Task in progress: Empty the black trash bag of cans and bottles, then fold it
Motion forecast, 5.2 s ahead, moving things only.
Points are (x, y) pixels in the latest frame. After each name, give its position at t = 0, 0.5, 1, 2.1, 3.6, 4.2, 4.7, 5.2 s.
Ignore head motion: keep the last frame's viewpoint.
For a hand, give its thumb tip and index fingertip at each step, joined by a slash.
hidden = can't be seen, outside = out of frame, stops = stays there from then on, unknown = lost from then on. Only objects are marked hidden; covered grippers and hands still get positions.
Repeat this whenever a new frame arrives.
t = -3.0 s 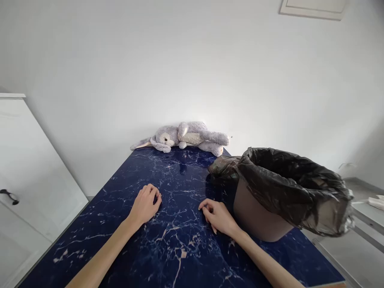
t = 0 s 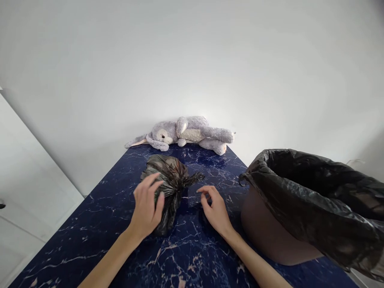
black trash bag: (168, 188) (167, 191) (174, 195) (166, 191) (161, 216) (161, 216) (158, 229) (160, 237)
clear water bottle with teal cap: hidden hidden hidden hidden hidden hidden (149, 207) outside
left hand: (161, 193)/(164, 181) (176, 202)/(175, 203) (172, 210)/(176, 204) (174, 217)/(185, 213) (136, 212)/(142, 209) (144, 206)/(149, 210) (141, 213)/(142, 213) outside
right hand: (204, 195)/(198, 194) (187, 208)/(184, 197) (184, 212)/(184, 208) (198, 202)/(195, 203) (197, 210)/(193, 206) (199, 208)/(194, 204) (198, 210)/(194, 206) (201, 206)/(197, 200)

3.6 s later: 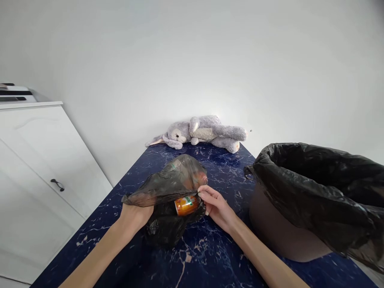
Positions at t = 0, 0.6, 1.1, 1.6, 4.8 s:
black trash bag: (171, 198) (172, 198) (168, 205) (170, 213) (175, 220)
clear water bottle with teal cap: hidden hidden (162, 190) (83, 227) (100, 201)
left hand: (153, 195)/(157, 193) (159, 191)/(163, 195) (156, 194)/(157, 195) (55, 193)/(33, 215) (63, 205)/(53, 207)
right hand: (201, 194)/(199, 192) (202, 193)/(199, 190) (202, 194)/(199, 192) (205, 192)/(203, 188) (209, 191)/(211, 196)

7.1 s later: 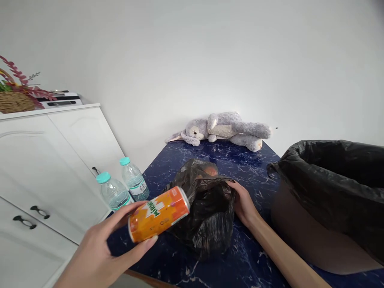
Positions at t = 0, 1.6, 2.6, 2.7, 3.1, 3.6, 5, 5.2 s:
black trash bag: (204, 208) (196, 209) (207, 207) (205, 206) (199, 207) (199, 207) (191, 237) (197, 239)
orange soda can: (158, 214) (106, 220) stops
orange soda can: (209, 170) (209, 170) (209, 192) (209, 203) (159, 165) (155, 175) (152, 175) (152, 175)
left hand: (150, 235)/(144, 205) (173, 279)/(178, 240) (208, 206)/(199, 186) (205, 223)/(194, 197) (163, 171)/(147, 163) (159, 180)/(155, 168) (210, 210)/(205, 201) (203, 243)/(198, 236)
right hand: (226, 182)/(224, 182) (224, 184)/(223, 184) (231, 179)/(230, 178) (234, 178)/(233, 179) (233, 180)/(230, 181) (230, 180)/(228, 179) outside (239, 229)/(234, 222)

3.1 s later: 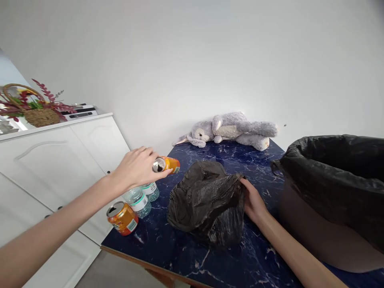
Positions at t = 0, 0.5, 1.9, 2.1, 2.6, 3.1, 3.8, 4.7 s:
black trash bag: (206, 204) (206, 204) (199, 231) (205, 233) (195, 236) (204, 228) (211, 229) (212, 212)
orange soda can: (167, 166) (164, 175) (161, 175) stops
left hand: (171, 171)/(156, 164) (167, 180)/(164, 169) (216, 207)/(212, 199) (210, 237)/(206, 231) (162, 226)/(176, 225) (203, 226)/(203, 203) (160, 266)/(180, 251) (225, 226)/(230, 203)
right hand: (238, 178)/(235, 179) (235, 178)/(233, 178) (240, 276)/(245, 276) (242, 222)/(238, 216) (226, 225)/(222, 224) (220, 212)/(222, 195) (250, 260)/(240, 223) (257, 224)/(252, 208)

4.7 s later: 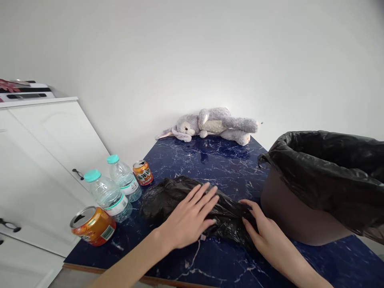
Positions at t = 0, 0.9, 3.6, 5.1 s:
black trash bag: (201, 210) (201, 206) (238, 224) (226, 223)
left hand: (215, 224)/(220, 199) (191, 184)/(195, 175) (232, 238)/(240, 213) (194, 237)/(217, 220)
right hand: (244, 217)/(238, 202) (218, 228)/(216, 204) unknown

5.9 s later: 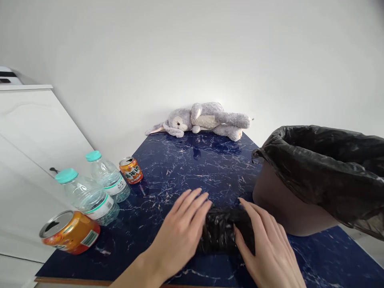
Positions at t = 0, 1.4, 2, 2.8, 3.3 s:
black trash bag: (222, 230) hidden (220, 170) (241, 164) (240, 164)
left hand: (199, 215)/(210, 199) (177, 182)/(180, 179) (171, 178)/(174, 180) (176, 179)/(179, 182) (179, 180)/(183, 178)

